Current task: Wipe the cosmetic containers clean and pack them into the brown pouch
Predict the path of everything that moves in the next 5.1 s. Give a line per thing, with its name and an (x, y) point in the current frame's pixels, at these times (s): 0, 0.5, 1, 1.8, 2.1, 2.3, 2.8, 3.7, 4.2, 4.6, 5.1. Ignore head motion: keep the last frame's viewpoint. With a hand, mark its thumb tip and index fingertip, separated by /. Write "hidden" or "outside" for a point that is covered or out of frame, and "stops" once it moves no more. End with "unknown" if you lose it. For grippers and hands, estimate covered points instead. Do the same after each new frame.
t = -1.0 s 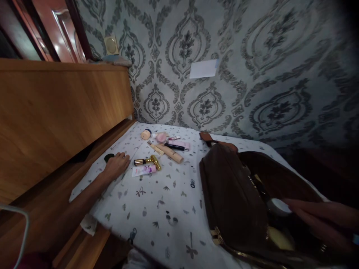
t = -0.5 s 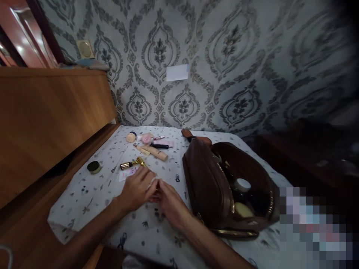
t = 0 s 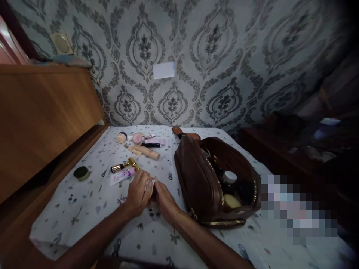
white wipe: (151, 185) (143, 186) (151, 181) (146, 193) (148, 182) (144, 185) (145, 192) (145, 187) (137, 184) hidden hidden
small jar with black lid: hidden (149, 183) (154, 179) (150, 184) (150, 183) (150, 182) (150, 181) (150, 182) (144, 187) (147, 196) (240, 168)
left hand: (150, 180)/(153, 184) (144, 173)/(148, 176) (155, 182)/(156, 171) (149, 172)/(155, 173) (152, 176)/(153, 182) (147, 174)/(147, 181) (146, 172)/(148, 176) (149, 174)/(150, 180) (146, 170)/(141, 179) (149, 173)/(150, 179) (219, 191)/(221, 179)
right hand: (153, 177)/(145, 188) (154, 177)/(147, 173) (156, 176)/(154, 175) (151, 180)/(155, 178) (153, 179)/(152, 178) (148, 184)/(150, 177) (152, 183)/(150, 179) (148, 190)/(151, 174) (142, 197)/(145, 183) (146, 214)/(147, 190) (239, 177)/(239, 160)

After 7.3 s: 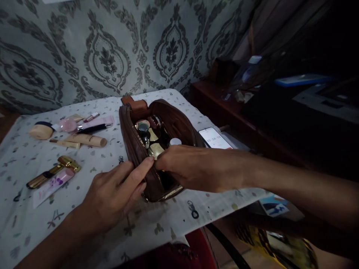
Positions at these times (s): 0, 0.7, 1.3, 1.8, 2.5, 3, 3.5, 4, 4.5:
white wipe: hidden hidden hidden outside outside (73, 214) (86, 190) (71, 187) (72, 187)
green jar with dark lid: outside outside outside outside hidden hidden (93, 192) (84, 189) (70, 203)
left hand: (140, 179)/(155, 156) (140, 181)/(151, 159) (80, 174)/(85, 154) outside outside (85, 205)/(93, 185) (80, 182)/(96, 173) (73, 181)/(89, 169) unknown
right hand: (172, 173)/(169, 186) (174, 171)/(170, 177) (181, 140)/(159, 146) (116, 248)/(97, 265) (65, 237)/(61, 242) (76, 202)/(82, 199) (73, 216)/(82, 198) (80, 203)/(84, 185) (72, 205)/(77, 200)

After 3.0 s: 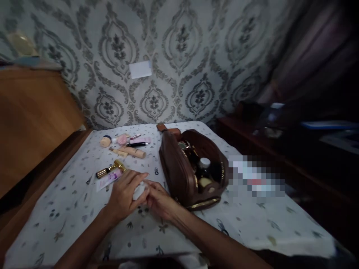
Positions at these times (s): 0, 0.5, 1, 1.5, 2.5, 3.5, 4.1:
white wipe: (139, 191) (143, 181) (133, 177) (133, 177) (133, 177) (129, 174) (129, 177)
green jar with dark lid: hidden (145, 183) (138, 181) (135, 185) (139, 187) (133, 193) (136, 190)
left hand: (146, 188)/(150, 177) (143, 173)/(148, 172) (137, 172)/(141, 169) unknown
right hand: (142, 184)/(139, 186) (143, 190)/(138, 186) (145, 184)/(139, 179) (140, 184)/(135, 187) (131, 197)/(139, 186) (136, 188)/(135, 188) (134, 194)/(138, 180)

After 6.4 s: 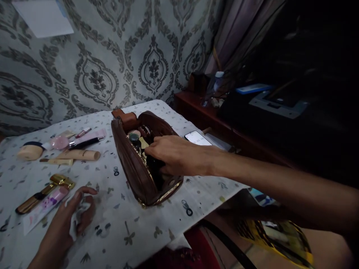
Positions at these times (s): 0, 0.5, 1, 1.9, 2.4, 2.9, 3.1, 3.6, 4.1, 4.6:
white wipe: (77, 218) (80, 216) (78, 210) hidden hidden hidden hidden (45, 143) (27, 235) (54, 214)
round pink jar: (61, 143) (61, 143) (61, 143) (61, 143) (61, 143) (61, 143) (61, 143) (58, 140) (68, 204) (70, 214)
round beige compact with dark band: (31, 151) (31, 151) (31, 151) (31, 151) (25, 159) (16, 171) (11, 178) stops
right hand: (162, 165)/(155, 162) (161, 167)/(161, 163) (160, 142)/(153, 157) (85, 219)/(75, 226) (89, 218)/(79, 225) (87, 220)/(77, 227) (86, 220)/(78, 227) (73, 208)/(72, 207) (73, 198)/(73, 195) (68, 208)/(68, 207)

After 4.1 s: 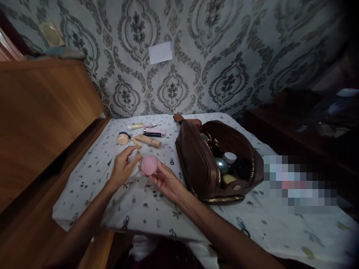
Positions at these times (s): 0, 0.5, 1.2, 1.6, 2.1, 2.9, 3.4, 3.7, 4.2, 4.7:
white wipe: (135, 169) (144, 166) (141, 184) (133, 166) (139, 181) (128, 176) (135, 174) (135, 179) (147, 182) (131, 183)
round pink jar: (149, 165) (149, 172) (152, 165) (146, 172) (148, 168) (143, 173) (145, 173) (145, 171) (153, 174) (135, 189)
left hand: (141, 155)/(143, 149) (149, 152)/(155, 152) (144, 165)/(148, 156) (139, 160)/(138, 162) (139, 173)/(143, 160) (131, 157)/(133, 159) (144, 175)/(144, 160) (144, 183)/(137, 161) (143, 182)/(148, 172) (140, 168)/(142, 172)
right hand: (157, 162)/(152, 162) (153, 166)/(148, 167) (155, 160)/(149, 165) (149, 165)/(145, 170) (150, 164)/(146, 166) (148, 167)/(141, 175) (149, 167)/(143, 171) (146, 173)/(148, 167) (143, 179)/(149, 167) (140, 196)/(133, 184)

